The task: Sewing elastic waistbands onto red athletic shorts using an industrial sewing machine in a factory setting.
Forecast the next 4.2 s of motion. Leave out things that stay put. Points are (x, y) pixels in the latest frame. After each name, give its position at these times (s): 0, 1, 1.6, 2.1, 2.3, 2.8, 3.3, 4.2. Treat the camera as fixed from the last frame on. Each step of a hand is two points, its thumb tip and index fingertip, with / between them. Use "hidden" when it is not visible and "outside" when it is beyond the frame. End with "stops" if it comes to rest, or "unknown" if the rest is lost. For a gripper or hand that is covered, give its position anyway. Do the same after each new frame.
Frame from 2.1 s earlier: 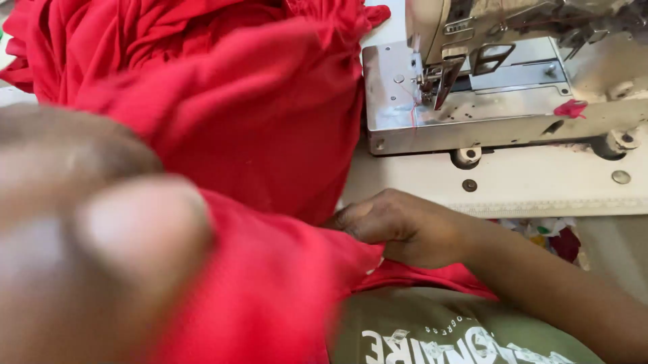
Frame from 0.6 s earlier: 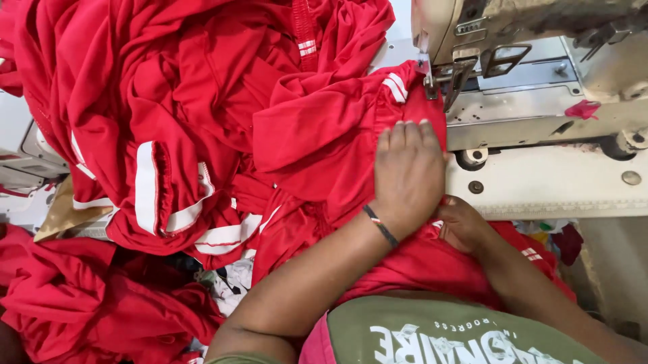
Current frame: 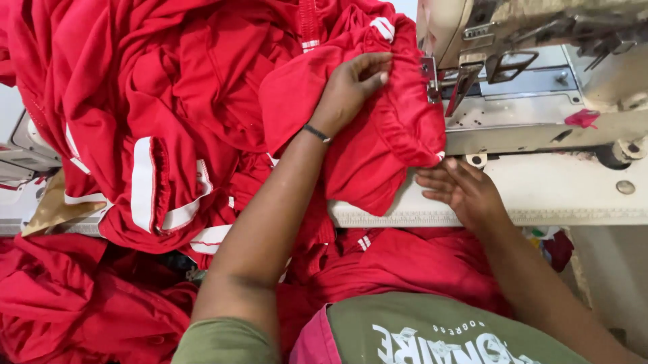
red shorts with white stripes: (349, 126) (355, 127) (343, 147) (345, 126) (340, 139) (348, 122) (346, 143) (350, 130)
left hand: (385, 81)/(397, 63) (354, 184)/(358, 189) (430, 158)/(392, 123) (431, 138)/(403, 119) (411, 99)/(394, 81) (368, 172)/(355, 158) (438, 129)/(412, 127) (446, 156)/(401, 117)
right hand: (450, 163)/(440, 166) (386, 194)/(379, 171) (416, 275)/(427, 275) (416, 221)/(424, 223) (412, 216)/(409, 214) (429, 176)/(411, 157) (409, 206)/(409, 199) (417, 224)/(418, 221)

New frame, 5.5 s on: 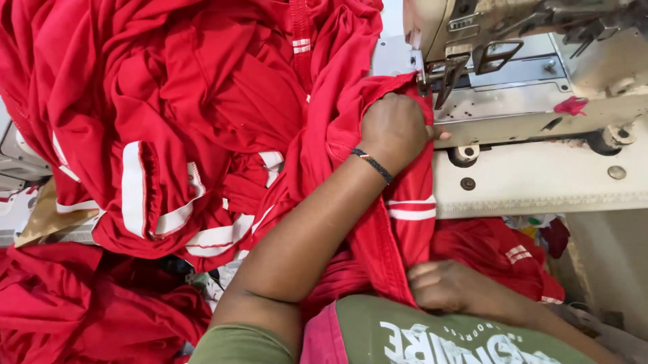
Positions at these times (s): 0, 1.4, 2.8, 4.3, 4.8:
red shorts with white stripes: (359, 162) (347, 120) (335, 95) (374, 116) (373, 126)
left hand: (451, 135)/(408, 126) (435, 159)/(397, 96) (393, 63)/(394, 63) (406, 111)/(408, 53) (412, 116)/(416, 66)
right hand: (416, 294)/(436, 294) (398, 220)/(420, 217) unknown

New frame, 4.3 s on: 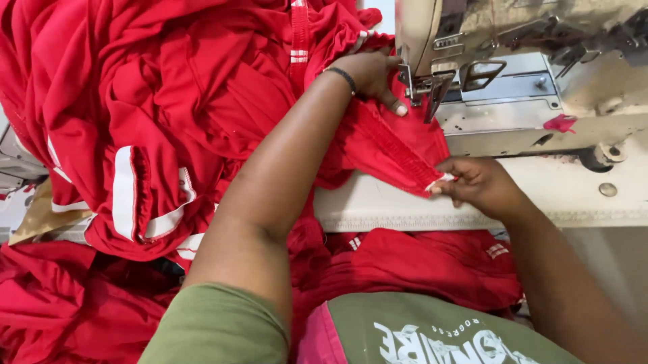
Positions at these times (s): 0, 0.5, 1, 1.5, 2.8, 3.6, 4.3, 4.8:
red shorts with white stripes: (370, 121) (369, 132) (347, 107) (343, 119) (405, 117) (333, 98) (315, 72) (314, 77)
left hand: (401, 117)/(405, 61) (407, 123)/(413, 74) (431, 152)/(388, 97) (440, 155)/(392, 115) (324, 167)/(331, 138) (424, 158)/(379, 114) (406, 119)/(385, 103) (403, 102)/(368, 57)
right hand: (434, 190)/(429, 177) (405, 199)/(408, 186) (413, 199)/(414, 193) (432, 202)/(430, 209) (481, 154)/(486, 155) (427, 235)/(432, 235) (408, 185)/(413, 182) (402, 178)/(403, 167)

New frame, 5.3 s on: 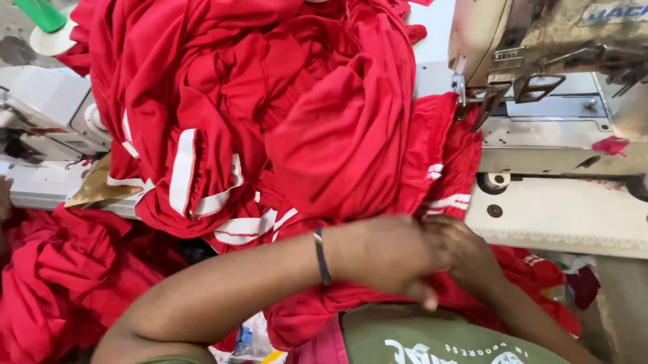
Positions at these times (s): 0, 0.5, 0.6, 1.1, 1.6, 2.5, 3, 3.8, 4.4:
red shorts with white stripes: (364, 142) (387, 134) (375, 96) (376, 122) (370, 113) (366, 109) (397, 151) (351, 132) (326, 133)
left hand: (429, 297)/(432, 254) (313, 105)/(323, 88) (238, 62)/(244, 9) (498, 200)/(482, 143) (467, 132)/(432, 83) (423, 135)/(382, 133) (351, 200)/(367, 157) (520, 215)/(519, 172) (446, 132)/(423, 109)
right hand: (435, 245)/(423, 233) (509, 220)/(502, 212) (467, 235)/(460, 230) (462, 245)/(462, 250) (448, 193)/(446, 187) (440, 192)/(440, 183) (529, 162)/(530, 160) (459, 244)/(447, 235) (443, 199)/(452, 206)

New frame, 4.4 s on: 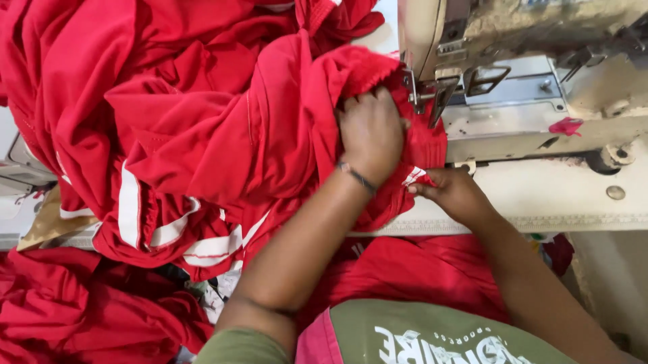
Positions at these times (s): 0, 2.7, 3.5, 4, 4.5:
red shorts with white stripes: (289, 136) (277, 130) (270, 136) (259, 176) (245, 197)
black-handled scissors: hidden hidden hidden (458, 219) (447, 229)
left hand: (412, 123)/(385, 101) (398, 95)/(384, 89) (338, 91)/(340, 91) (345, 232)/(341, 199) (334, 236)/(323, 218)

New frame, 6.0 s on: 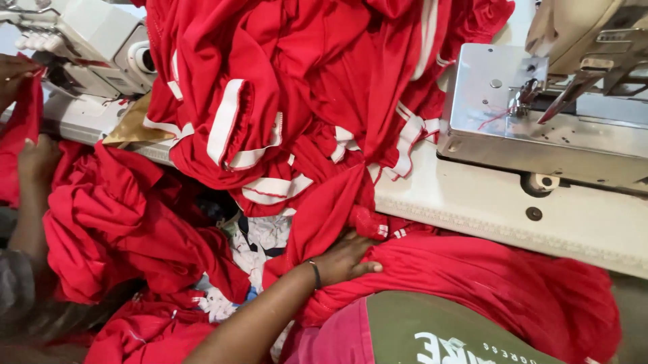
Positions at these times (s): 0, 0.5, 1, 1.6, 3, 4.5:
red shorts with white stripes: (446, 268) (479, 274) stops
red shorts with exposed white elastic: (243, 111) (237, 113) (367, 88) (491, 136) (443, 149) (468, 140)
left hand: (385, 271)/(386, 246) (250, 140)/(205, 119) (397, 182)/(419, 163) (393, 206)/(409, 196) (378, 206)/(415, 197) (388, 234)/(414, 207)

